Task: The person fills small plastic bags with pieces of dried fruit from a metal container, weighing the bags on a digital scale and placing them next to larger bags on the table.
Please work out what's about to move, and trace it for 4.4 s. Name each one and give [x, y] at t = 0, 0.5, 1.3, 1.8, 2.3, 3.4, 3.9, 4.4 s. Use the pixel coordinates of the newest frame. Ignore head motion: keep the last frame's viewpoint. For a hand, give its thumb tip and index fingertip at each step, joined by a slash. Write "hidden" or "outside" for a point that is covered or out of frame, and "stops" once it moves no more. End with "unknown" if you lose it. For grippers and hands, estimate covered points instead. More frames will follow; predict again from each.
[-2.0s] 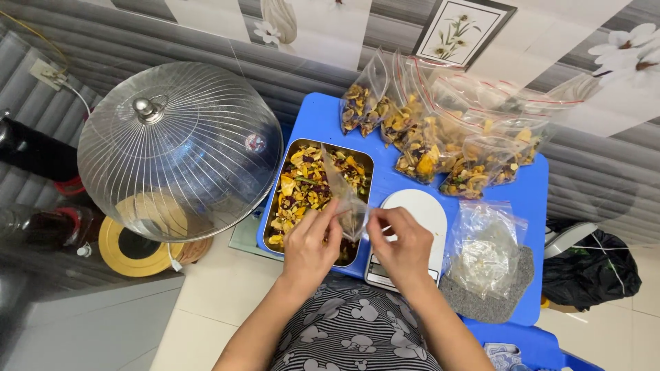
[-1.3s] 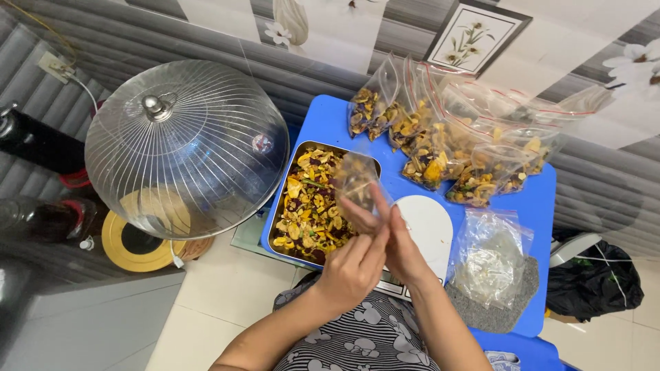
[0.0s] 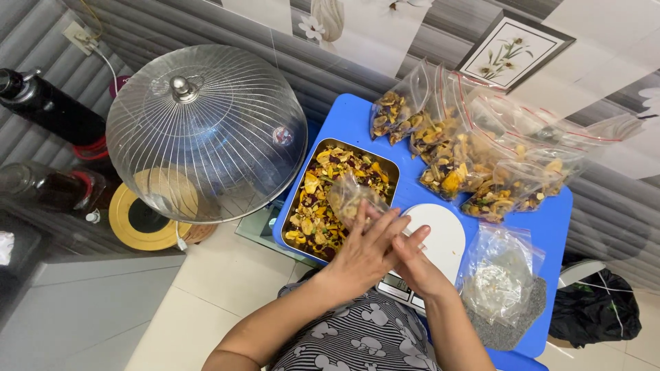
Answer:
small clear zip bag of dried fruit: [355, 203] [278, 206] [290, 221] [329, 214] [318, 215] [320, 217] [332, 217] [317, 221]
left hand: [395, 248]/[414, 232] [294, 224]/[264, 166] [296, 239]/[272, 187] [332, 233]/[327, 177] [328, 235]/[310, 172] [329, 237]/[312, 178] [335, 234]/[334, 182] [352, 242]/[351, 186]
right hand: [393, 237]/[370, 209] [355, 225]/[350, 218] [314, 192]/[317, 183] [339, 214]/[338, 203] [362, 202]/[360, 195] [353, 233]/[353, 218] [367, 219]/[371, 206] [347, 233]/[350, 235]

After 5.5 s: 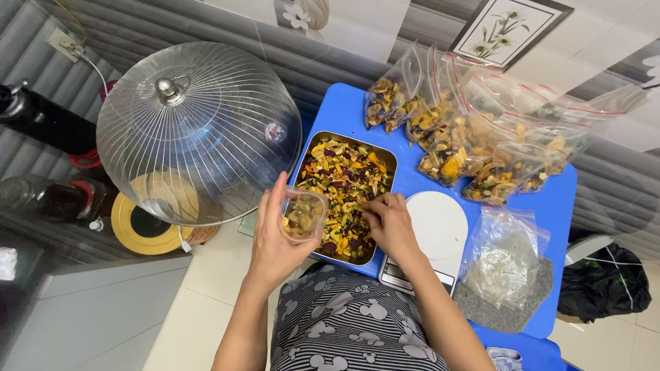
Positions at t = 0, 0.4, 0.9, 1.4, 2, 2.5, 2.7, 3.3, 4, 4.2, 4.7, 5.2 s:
small clear zip bag of dried fruit: [303, 215] [329, 214] [311, 222] [298, 213] [307, 215] [321, 214] [328, 214] [311, 223] [309, 213] [301, 213] [310, 213] [317, 213]
left hand: [320, 232]/[284, 173] [339, 228]/[327, 172] [347, 240]/[345, 184] [319, 229]/[278, 170] [323, 231]/[293, 172] [333, 231]/[311, 173] [334, 230]/[320, 176] [349, 241]/[347, 182] [330, 229]/[294, 163] [324, 227]/[284, 168] [330, 230]/[295, 170] [330, 231]/[301, 172]
right hand: [366, 216]/[363, 210] [373, 209]/[367, 201] [348, 228]/[342, 228] [343, 218]/[343, 197] [346, 228]/[349, 197] [352, 222]/[350, 211] [358, 214]/[359, 203] [349, 236]/[341, 215] [368, 229]/[361, 212] [361, 255]/[356, 216] [362, 228]/[362, 203] [359, 231]/[350, 212]

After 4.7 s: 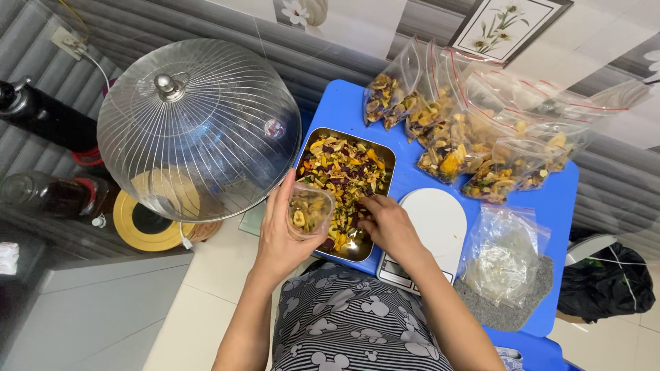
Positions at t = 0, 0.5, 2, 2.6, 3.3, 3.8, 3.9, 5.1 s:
small clear zip bag of dried fruit: [308, 211] [316, 211] [321, 219] [286, 208] [306, 210] [320, 210] [321, 209] [321, 217]
left hand: [328, 228]/[293, 168] [329, 229]/[300, 170] [355, 236]/[339, 179] [315, 222]/[266, 166] [325, 228]/[289, 168] [334, 225]/[305, 167] [335, 227]/[306, 168] [353, 238]/[340, 177]
right hand: [361, 226]/[361, 202] [358, 230]/[349, 211] [349, 222]/[335, 212] [360, 238]/[355, 197] [362, 230]/[355, 192] [362, 214]/[354, 197] [359, 214]/[352, 196] [345, 222]/[335, 218]

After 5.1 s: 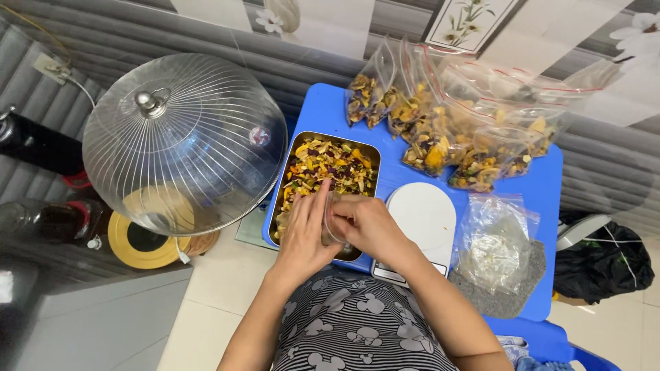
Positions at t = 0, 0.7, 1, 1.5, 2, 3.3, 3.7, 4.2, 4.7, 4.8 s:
small clear zip bag of dried fruit: [311, 221] [285, 212] [289, 212] [295, 213] [312, 212] [279, 209] [286, 210] [296, 212] [306, 213] [309, 213]
left hand: [345, 239]/[327, 179] [306, 227]/[263, 171] [307, 226]/[268, 173] [314, 228]/[276, 173] [328, 228]/[292, 169] [303, 222]/[256, 172] [306, 228]/[264, 173] [316, 227]/[278, 172] [322, 227]/[286, 172] [325, 227]/[289, 172]
right hand: [335, 224]/[325, 220] [344, 235]/[335, 204] [345, 241]/[335, 202] [345, 224]/[340, 211] [348, 208]/[353, 189] [334, 226]/[328, 205] [347, 222]/[343, 204] [347, 228]/[341, 204] [346, 216]/[341, 202] [347, 216]/[344, 201]

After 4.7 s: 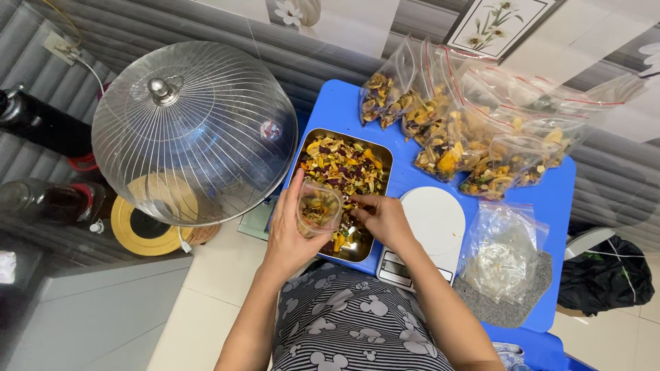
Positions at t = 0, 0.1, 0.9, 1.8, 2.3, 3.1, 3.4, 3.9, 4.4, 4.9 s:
small clear zip bag of dried fruit: [319, 209] [321, 210] [319, 218] [301, 205] [307, 207] [317, 208] [332, 209] [318, 214] [302, 211] [292, 210]
left hand: [334, 225]/[302, 167] [337, 225]/[304, 167] [356, 238]/[338, 176] [321, 222]/[280, 164] [325, 223]/[288, 165] [333, 221]/[299, 164] [346, 228]/[323, 165] [351, 233]/[332, 172] [323, 225]/[281, 168] [311, 223]/[271, 172]
right hand: [356, 215]/[351, 200] [357, 215]/[354, 200] [341, 225]/[342, 228] [358, 230]/[357, 203] [352, 230]/[348, 203] [352, 213]/[351, 193] [349, 213]/[349, 186] [342, 222]/[331, 218] [371, 178]/[364, 167] [373, 195]/[360, 183]

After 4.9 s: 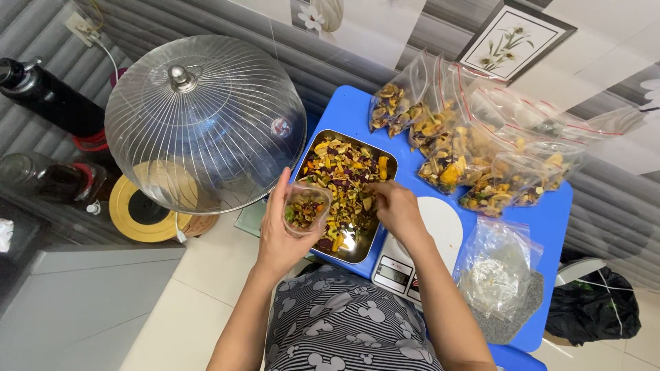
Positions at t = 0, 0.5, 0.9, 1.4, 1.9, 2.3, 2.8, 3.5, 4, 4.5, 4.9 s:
small clear zip bag of dried fruit: [305, 208] [314, 209] [326, 209] [346, 211] [332, 218] [343, 213] [361, 179] [474, 227] [467, 230] [467, 224] [467, 224]
left hand: [322, 223]/[287, 170] [329, 223]/[298, 166] [338, 226]/[312, 167] [353, 231]/[338, 170] [358, 241]/[349, 179] [357, 231]/[331, 164] [377, 199]/[348, 134] [457, 244]/[488, 188] [431, 249]/[446, 195] [414, 230]/[418, 196] [324, 219]/[322, 196]
right hand: [382, 201]/[370, 188] [359, 228]/[358, 209] [362, 219]/[359, 205] [365, 218]/[367, 195] [351, 231]/[344, 220] [388, 213]/[369, 193] [382, 227]/[376, 187] [507, 247]/[491, 223] [511, 258]/[509, 241] [528, 267]/[531, 255] [420, 214]/[421, 203]

